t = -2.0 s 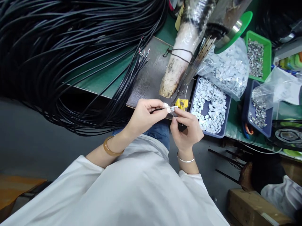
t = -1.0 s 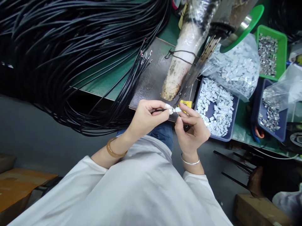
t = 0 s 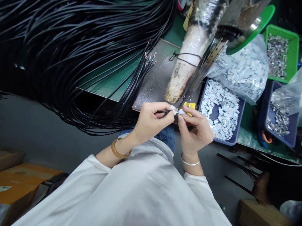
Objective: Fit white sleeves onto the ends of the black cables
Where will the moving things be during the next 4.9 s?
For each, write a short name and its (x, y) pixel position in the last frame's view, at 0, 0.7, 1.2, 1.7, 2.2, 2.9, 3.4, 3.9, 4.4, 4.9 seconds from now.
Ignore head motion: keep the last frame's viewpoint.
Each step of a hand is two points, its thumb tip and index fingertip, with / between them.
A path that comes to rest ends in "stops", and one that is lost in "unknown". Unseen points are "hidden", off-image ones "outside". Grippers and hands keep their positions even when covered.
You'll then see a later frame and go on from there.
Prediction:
black cable: (165, 112) (165, 121) hidden hidden hidden hidden hidden hidden hidden hidden
small white sleeve: (181, 112) (180, 121) hidden hidden hidden hidden hidden hidden hidden hidden
black cable: hidden hidden hidden hidden (131, 79) (168, 129) (171, 122) (167, 126) (163, 127) (161, 120)
small white sleeve: hidden hidden hidden hidden hidden (208, 122) (185, 116) (179, 121) stops
left hand: (174, 112)/(177, 115) (172, 123)/(175, 126) (145, 84)/(142, 76) (107, 76)/(112, 74) (133, 83)/(127, 83) (178, 139)/(178, 139) (181, 125)/(179, 123) (181, 132)/(172, 136) (180, 131)/(172, 133) (176, 123)/(174, 124)
right hand: (179, 117)/(181, 117) (199, 124)/(197, 124) (216, 115)/(216, 117) (216, 110)/(218, 113) (215, 112)/(216, 116) (208, 123)/(211, 128) (188, 121)/(187, 121) (181, 126)/(180, 126) (180, 126)/(179, 126) (179, 129)/(179, 128)

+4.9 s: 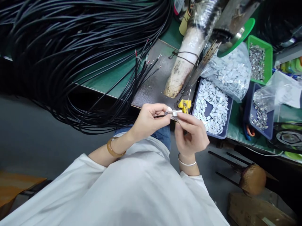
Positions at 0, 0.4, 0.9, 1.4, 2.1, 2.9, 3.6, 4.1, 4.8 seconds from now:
black cable: (161, 115) (162, 109) (164, 107) (163, 108) (164, 109) (165, 130) hidden hidden hidden
small white sleeve: (177, 113) (176, 109) (180, 105) (180, 107) (179, 108) (177, 130) hidden hidden hidden
small bunch of black cables: (139, 75) (139, 75) (139, 75) (139, 75) (139, 75) (139, 75) (128, 77) (164, 137) (162, 114)
left hand: (175, 117)/(172, 119) (178, 111)/(173, 114) (174, 107)/(175, 111) (175, 109)/(172, 112) (174, 109)/(173, 113) (169, 132)/(172, 134) (137, 76)/(137, 79) (169, 141)/(174, 143) (180, 117)/(168, 123)
right hand: (178, 123)/(179, 120) (177, 118)/(179, 118) (178, 114)/(179, 113) (178, 115)/(181, 116) (177, 112)/(180, 113) unknown

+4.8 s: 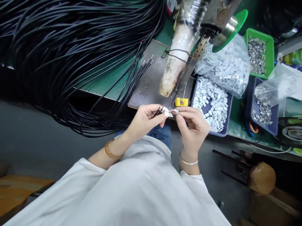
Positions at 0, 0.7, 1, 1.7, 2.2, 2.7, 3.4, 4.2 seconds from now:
small bunch of black cables: (158, 113) (159, 116) (159, 117) (156, 112) (156, 110) (155, 105) (155, 105) (157, 108)
small white sleeve: (175, 110) (173, 112) (171, 113) (182, 107) (174, 108) (175, 105) (175, 104) (174, 107)
left hand: (175, 115)/(164, 122) (176, 121)/(168, 126) (175, 127)/(171, 129) (171, 115)/(170, 119) (171, 111)/(167, 116) (169, 106)/(167, 112) (168, 106)/(169, 109) (169, 108)/(170, 112)

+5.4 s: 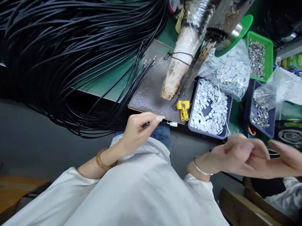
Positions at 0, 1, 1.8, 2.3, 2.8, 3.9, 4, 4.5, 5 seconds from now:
small bunch of black cables: (147, 124) (159, 117) (160, 118) (158, 121) (155, 117) (156, 108) (157, 108) (157, 109) (157, 112)
small white sleeve: hidden hidden (175, 114) (172, 116) (182, 110) (177, 106) (178, 106) (177, 107) (177, 111)
left hand: (156, 116)/(157, 126) (172, 122)/(169, 126) (176, 120)/(171, 126) (176, 126)/(168, 132) (173, 118)/(173, 122) (171, 108)/(172, 111) (171, 107)/(173, 110) (171, 109)/(174, 111) (170, 112)/(171, 115)
right hand: (244, 137)/(269, 133) (209, 109)/(209, 111) (177, 119)/(176, 118) (177, 123)/(173, 121) (188, 119)/(184, 117) (176, 116)/(177, 115) (175, 115)/(176, 114) (174, 114)/(175, 114) (189, 117)/(192, 115)

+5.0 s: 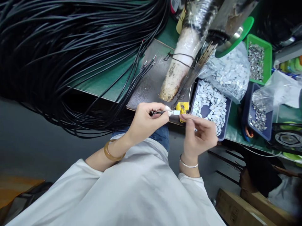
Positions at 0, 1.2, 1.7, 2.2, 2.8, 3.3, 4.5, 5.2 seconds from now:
small bunch of black cables: (156, 113) (155, 131) (132, 106) (156, 120) (157, 119) (158, 121) (157, 123) (157, 117)
small white sleeve: (176, 112) (172, 129) hidden hidden hidden hidden hidden hidden
small white sleeve: hidden hidden hidden hidden (173, 113) (171, 115) (173, 113) (175, 119)
left hand: (169, 113)/(170, 117) (170, 128)/(166, 134) (141, 100)/(139, 106) (169, 126)/(169, 126) (175, 122)/(168, 127) (175, 125)/(164, 135) (169, 125)/(169, 124) (171, 120)/(169, 123)
right hand: (188, 119)/(191, 117) (224, 132)/(221, 126) (204, 106)/(205, 109) (205, 112)/(206, 115) (177, 120)/(175, 120) (174, 121)/(173, 120) (174, 123)/(173, 121) (178, 128)/(179, 128)

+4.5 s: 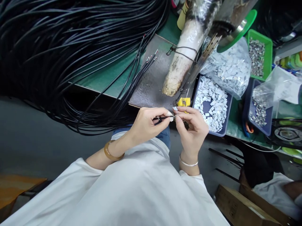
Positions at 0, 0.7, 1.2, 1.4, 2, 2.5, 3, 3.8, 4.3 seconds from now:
small bunch of black cables: (159, 119) (159, 112) (160, 110) (159, 108) (160, 106) (157, 108) (158, 109) (158, 108) (160, 112)
small white sleeve: (175, 109) (177, 114) (178, 109) (176, 108) (179, 104) (176, 107) (177, 109) (177, 108) (178, 112)
left hand: (172, 120)/(171, 120) (174, 116)/(171, 118) (176, 112)/(174, 116) (174, 110)/(172, 113) (172, 106)/(172, 109) (171, 108)/(169, 115) (171, 112)/(173, 116) (171, 110)/(172, 115) (172, 115)/(170, 120)
right hand: (177, 118)/(175, 116) (180, 123)/(182, 123) (179, 119)/(180, 118) (176, 116)/(177, 117) (175, 113)/(176, 115) (176, 112)/(177, 112) (177, 113)/(179, 112) (176, 114)/(178, 114) (179, 115)/(179, 114)

